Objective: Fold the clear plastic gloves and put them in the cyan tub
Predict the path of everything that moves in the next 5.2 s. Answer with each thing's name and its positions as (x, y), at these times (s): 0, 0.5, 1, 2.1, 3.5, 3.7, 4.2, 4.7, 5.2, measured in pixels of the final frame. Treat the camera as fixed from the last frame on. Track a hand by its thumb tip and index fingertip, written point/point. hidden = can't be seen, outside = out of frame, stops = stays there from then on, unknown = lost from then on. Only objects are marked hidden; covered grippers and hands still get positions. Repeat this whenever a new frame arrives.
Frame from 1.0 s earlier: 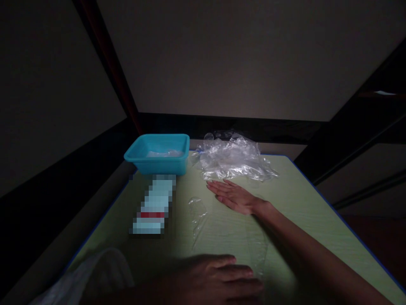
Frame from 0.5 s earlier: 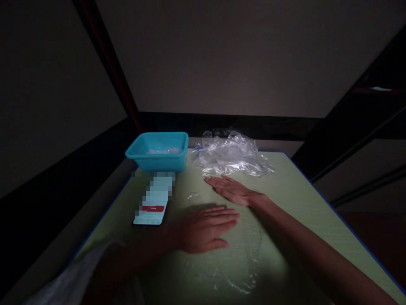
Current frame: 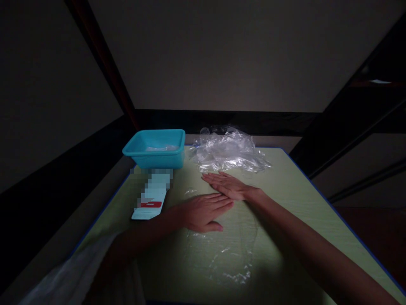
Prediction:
left hand: (224, 233)/(233, 205) (225, 259)/(236, 222) (225, 291)/(238, 246) (225, 297)/(244, 261) (202, 263)/(215, 228) (201, 269)/(216, 238) outside/(224, 266) outside (247, 241)/(252, 212)
right hand: (211, 186)/(201, 180) (211, 188)/(201, 180) (210, 188)/(200, 180) (200, 200)/(185, 192) (197, 199)/(186, 191) (196, 199)/(185, 192) (197, 199)/(185, 192) (200, 198)/(187, 187) (254, 197)/(239, 185)

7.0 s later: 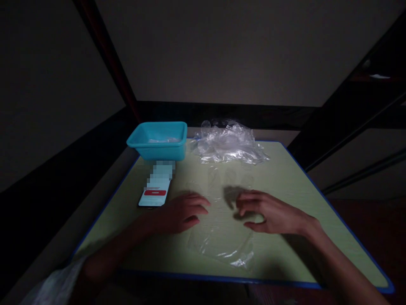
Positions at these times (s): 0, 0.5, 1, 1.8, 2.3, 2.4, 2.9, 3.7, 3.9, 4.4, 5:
left hand: (199, 220)/(208, 217) (193, 194)/(195, 179) (196, 187)/(197, 176) (199, 187)/(197, 177) (211, 192)/(206, 190) (211, 190)/(207, 188) (207, 208)/(214, 198) (213, 234)/(222, 198) (217, 239)/(223, 199) (217, 248)/(222, 202) (208, 213)/(218, 193)
right hand: (245, 223)/(238, 220) (245, 248)/(240, 234) (241, 239)/(240, 234) (241, 240)/(238, 233) (237, 236)/(237, 234) (237, 236)/(237, 234) (236, 235)/(238, 235) (229, 223)/(221, 210) (227, 229)/(216, 199) (237, 214)/(228, 184) (262, 194)/(259, 187)

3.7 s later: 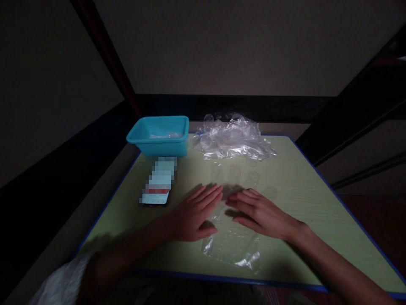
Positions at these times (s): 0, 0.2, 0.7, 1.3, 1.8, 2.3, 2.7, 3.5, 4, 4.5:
left hand: (216, 233)/(225, 196) (221, 238)/(227, 197) (221, 248)/(225, 200) (211, 212)/(222, 191) (211, 209)/(222, 193) (211, 207)/(221, 195) (211, 208)/(220, 197) (234, 187)/(236, 187) (235, 182)/(239, 181) (249, 219)/(260, 211)
right hand: (233, 222)/(225, 208) (230, 228)/(219, 197) (241, 212)/(232, 182) (268, 192)/(265, 184) (266, 192)/(269, 187) (261, 192)/(259, 182) (256, 179)/(257, 173) (252, 203)/(254, 198) (254, 206)/(253, 199) (265, 182)/(254, 183)

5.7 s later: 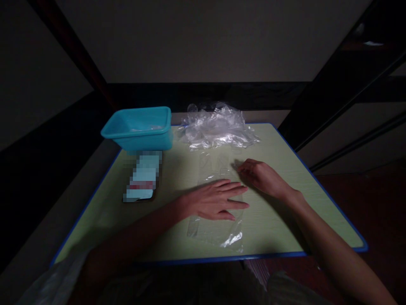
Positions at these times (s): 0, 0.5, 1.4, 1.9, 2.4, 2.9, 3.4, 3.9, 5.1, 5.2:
left hand: (234, 219)/(246, 206) (236, 216)/(242, 194) (203, 179)/(208, 165) (197, 176)/(201, 166) (198, 179)/(203, 168) (207, 186)/(214, 168) (207, 187)/(213, 170) stops
right hand: (243, 172)/(237, 175) (253, 168)/(239, 164) (252, 172)/(237, 169) (251, 173)/(235, 169) (242, 182)/(221, 178) (244, 185)/(222, 186) (245, 182)/(226, 185) (232, 181)/(221, 178) (232, 174)/(228, 170) (230, 174)/(228, 171)

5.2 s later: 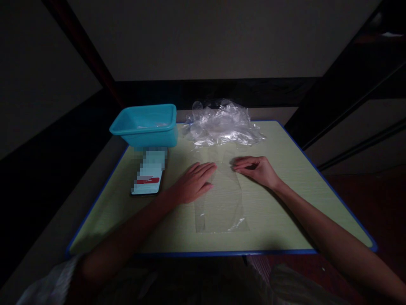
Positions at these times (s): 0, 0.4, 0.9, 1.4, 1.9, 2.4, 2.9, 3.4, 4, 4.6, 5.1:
clear plastic glove: (220, 186) (220, 186) (220, 186) (220, 186) (220, 186) (220, 186) (219, 188) (219, 190) (219, 195) stops
left hand: (212, 185)/(217, 169) (212, 184)/(218, 169) (212, 185)/(218, 169) (211, 185)/(217, 169) (203, 204)/(208, 200) (201, 202)/(204, 201) (210, 241)/(210, 207) (202, 217)/(208, 205) (202, 216)/(209, 208) (200, 220)/(209, 212) (204, 218)/(211, 209)
right hand: (235, 171)/(233, 169) (234, 174)/(234, 171) (237, 186)/(232, 172) (243, 196)/(230, 174) (250, 233)/(258, 237) (247, 227)/(249, 235) (252, 223)/(251, 233) (255, 220)/(251, 224) (243, 232)/(233, 208) (251, 223)/(235, 214) (225, 231)/(217, 204)

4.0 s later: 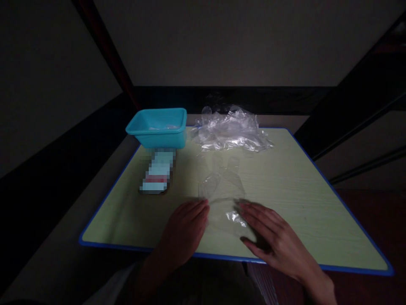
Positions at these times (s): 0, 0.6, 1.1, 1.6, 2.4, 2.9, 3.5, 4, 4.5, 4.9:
clear plastic glove: (223, 198) (222, 201) (222, 201) (221, 202) (222, 210) (222, 211) (223, 211) (223, 220) (222, 201) (221, 196)
left hand: (205, 218)/(212, 210) (203, 221)/(212, 214) (208, 219)/(214, 211) (206, 230)/(213, 222) (199, 234)/(209, 218) (199, 224)/(205, 212) (198, 219)/(205, 213) (195, 225)/(204, 223) (196, 208)/(199, 215) (197, 197)/(197, 209)
right hand: (245, 237)/(236, 212) (253, 229)/(238, 219) (227, 235)/(220, 207) (249, 226)/(231, 211) (249, 232)/(233, 215) (250, 225)/(236, 211) (253, 220)/(238, 215) (254, 228)/(237, 223) (248, 206)/(244, 215) (242, 198)/(243, 207)

